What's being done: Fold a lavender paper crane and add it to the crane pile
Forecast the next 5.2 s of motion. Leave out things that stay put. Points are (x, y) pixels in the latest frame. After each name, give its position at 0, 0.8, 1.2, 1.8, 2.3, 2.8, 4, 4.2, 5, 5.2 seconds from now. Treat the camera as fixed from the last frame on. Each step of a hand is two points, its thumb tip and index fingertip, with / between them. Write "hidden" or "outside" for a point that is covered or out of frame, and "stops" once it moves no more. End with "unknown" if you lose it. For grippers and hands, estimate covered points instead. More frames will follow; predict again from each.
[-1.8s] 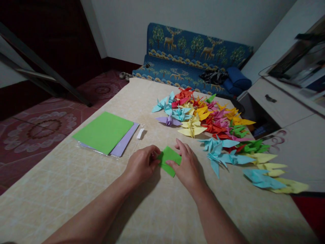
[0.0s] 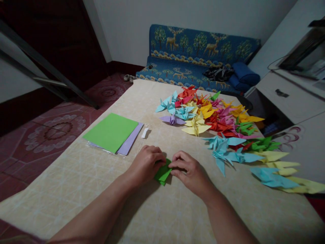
folded green origami paper: (164, 172) (163, 168) (163, 168) (162, 169) (162, 169) (162, 169) (174, 150) (177, 148) (176, 151) (176, 151)
left hand: (164, 162)/(166, 164) (161, 168)/(163, 169) (160, 170)/(162, 174) (156, 170)/(155, 174) (154, 169)/(154, 174) (153, 171)/(152, 174) (176, 147)/(168, 139) (180, 150)/(178, 146) (175, 149)/(174, 154) (169, 143)/(171, 155)
right hand: (172, 170)/(168, 169) (171, 165)/(169, 169) (170, 167)/(170, 169) (171, 164)/(171, 166) (171, 164)/(171, 165) (170, 165)/(170, 164) (175, 153)/(179, 156) (178, 152)/(181, 155) (176, 154)/(177, 159) (174, 156)/(175, 160)

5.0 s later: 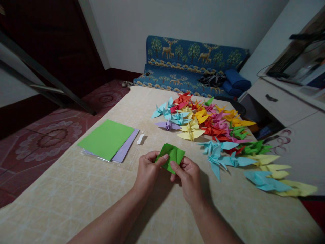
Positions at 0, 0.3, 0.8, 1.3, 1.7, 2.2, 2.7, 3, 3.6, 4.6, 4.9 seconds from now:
folded green origami paper: (171, 157) (171, 157) (168, 159) (176, 156) (174, 157) (183, 160) (186, 159) (185, 164) (179, 164) (171, 163) (176, 167)
left hand: (170, 155)/(169, 160) (164, 149)/(167, 161) (172, 156)/(167, 162) (168, 150)/(169, 153) (174, 157)/(171, 159) (178, 161)/(175, 169) (179, 164)/(180, 171) (176, 167)/(178, 174) (175, 159)/(168, 166) (165, 149)/(162, 164) (172, 155)/(166, 169)
right hand: (171, 160)/(172, 165) (169, 162)/(171, 166) (164, 168)/(168, 171) (167, 164)/(168, 170) (171, 162)/(175, 158) (180, 157)/(182, 158) (180, 158)/(181, 160) (187, 156)/(186, 158) (183, 158)/(183, 157) (180, 161)/(180, 158) (176, 166)/(177, 158)

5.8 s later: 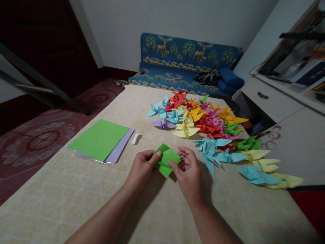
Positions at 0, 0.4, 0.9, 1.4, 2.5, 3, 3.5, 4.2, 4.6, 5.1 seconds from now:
folded green origami paper: (167, 159) (168, 156) (166, 154) (166, 154) (171, 155) (169, 162) (165, 164) (169, 170) (172, 166) (175, 168)
left hand: (164, 152)/(162, 162) (164, 151)/(165, 157) (163, 150)/(164, 154) (163, 150)/(164, 155) (169, 157)/(169, 154) (168, 159)/(166, 154) (161, 154)/(162, 153) (167, 157)/(169, 157) (168, 157)/(170, 154) (171, 160)/(173, 154)
right hand: (171, 161)/(179, 149) (177, 158)/(180, 153) (180, 157)/(179, 156) (181, 157)/(180, 155) (179, 163)/(175, 161) (172, 161)/(173, 155) (170, 165)/(171, 152) (173, 164)/(173, 156) (174, 167)/(175, 149) (178, 163)/(177, 152)

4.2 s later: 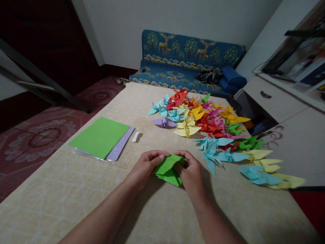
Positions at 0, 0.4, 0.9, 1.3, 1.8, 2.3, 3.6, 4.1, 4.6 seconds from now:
folded green origami paper: (170, 169) (173, 165) (176, 167) (179, 169) (175, 167) (177, 169) (178, 166) (178, 164) (176, 163)
left hand: (168, 155)/(170, 156) (169, 156)/(171, 153) (172, 158)/(174, 152) (174, 160)/(176, 154) (171, 155)/(175, 151) (170, 156)/(174, 149) (172, 165)/(178, 149) (176, 167)/(179, 151) (176, 159)/(175, 149)
right hand: (174, 162)/(174, 155) (175, 166)/(176, 148) (179, 162)/(178, 151) (180, 164)/(178, 156) (176, 161)/(178, 154) (179, 162)/(176, 151) (178, 158)/(178, 150) (177, 159)/(182, 146) (176, 162)/(181, 147)

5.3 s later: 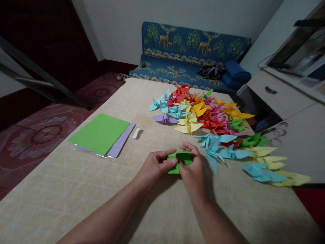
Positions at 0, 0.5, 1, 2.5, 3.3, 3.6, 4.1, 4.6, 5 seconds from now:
folded green origami paper: (179, 161) (178, 161) (179, 159) (176, 170) (175, 175) (174, 174) (176, 177) (171, 160) (168, 155)
left hand: (179, 159)/(179, 151) (179, 159)/(179, 151) (178, 155)/(182, 152) (175, 154)/(172, 168) (177, 157)/(168, 173) (176, 155)/(169, 171) (179, 159)/(169, 176) (168, 148)/(168, 161) (164, 145)/(166, 157)
right hand: (179, 158)/(183, 144) (179, 161)/(183, 143) (178, 159)/(183, 144) (175, 156)/(177, 151) (185, 151)/(187, 165) (180, 153)/(179, 159) (180, 152)/(185, 166) (171, 161)/(176, 148) (174, 160)/(174, 153)

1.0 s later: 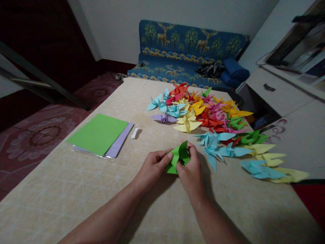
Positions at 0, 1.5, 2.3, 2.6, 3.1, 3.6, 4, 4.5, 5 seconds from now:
folded green origami paper: (178, 158) (175, 169) (175, 174) (173, 173) (175, 176) (170, 159) (167, 154) (173, 150) (168, 152)
left hand: (177, 154)/(181, 151) (174, 153)/(171, 167) (176, 156)/(167, 172) (175, 154)/(168, 170) (178, 158)/(168, 175) (167, 147)/(167, 160) (163, 144)/(165, 157) (169, 148)/(174, 157) (169, 150)/(169, 153)
right hand: (177, 158)/(182, 143) (174, 155)/(176, 150) (184, 150)/(186, 164) (179, 151)/(178, 158) (179, 151)/(184, 165) (170, 160)/(175, 147) (173, 159)/(173, 152) (170, 153)/(168, 154) (167, 162)/(161, 160)

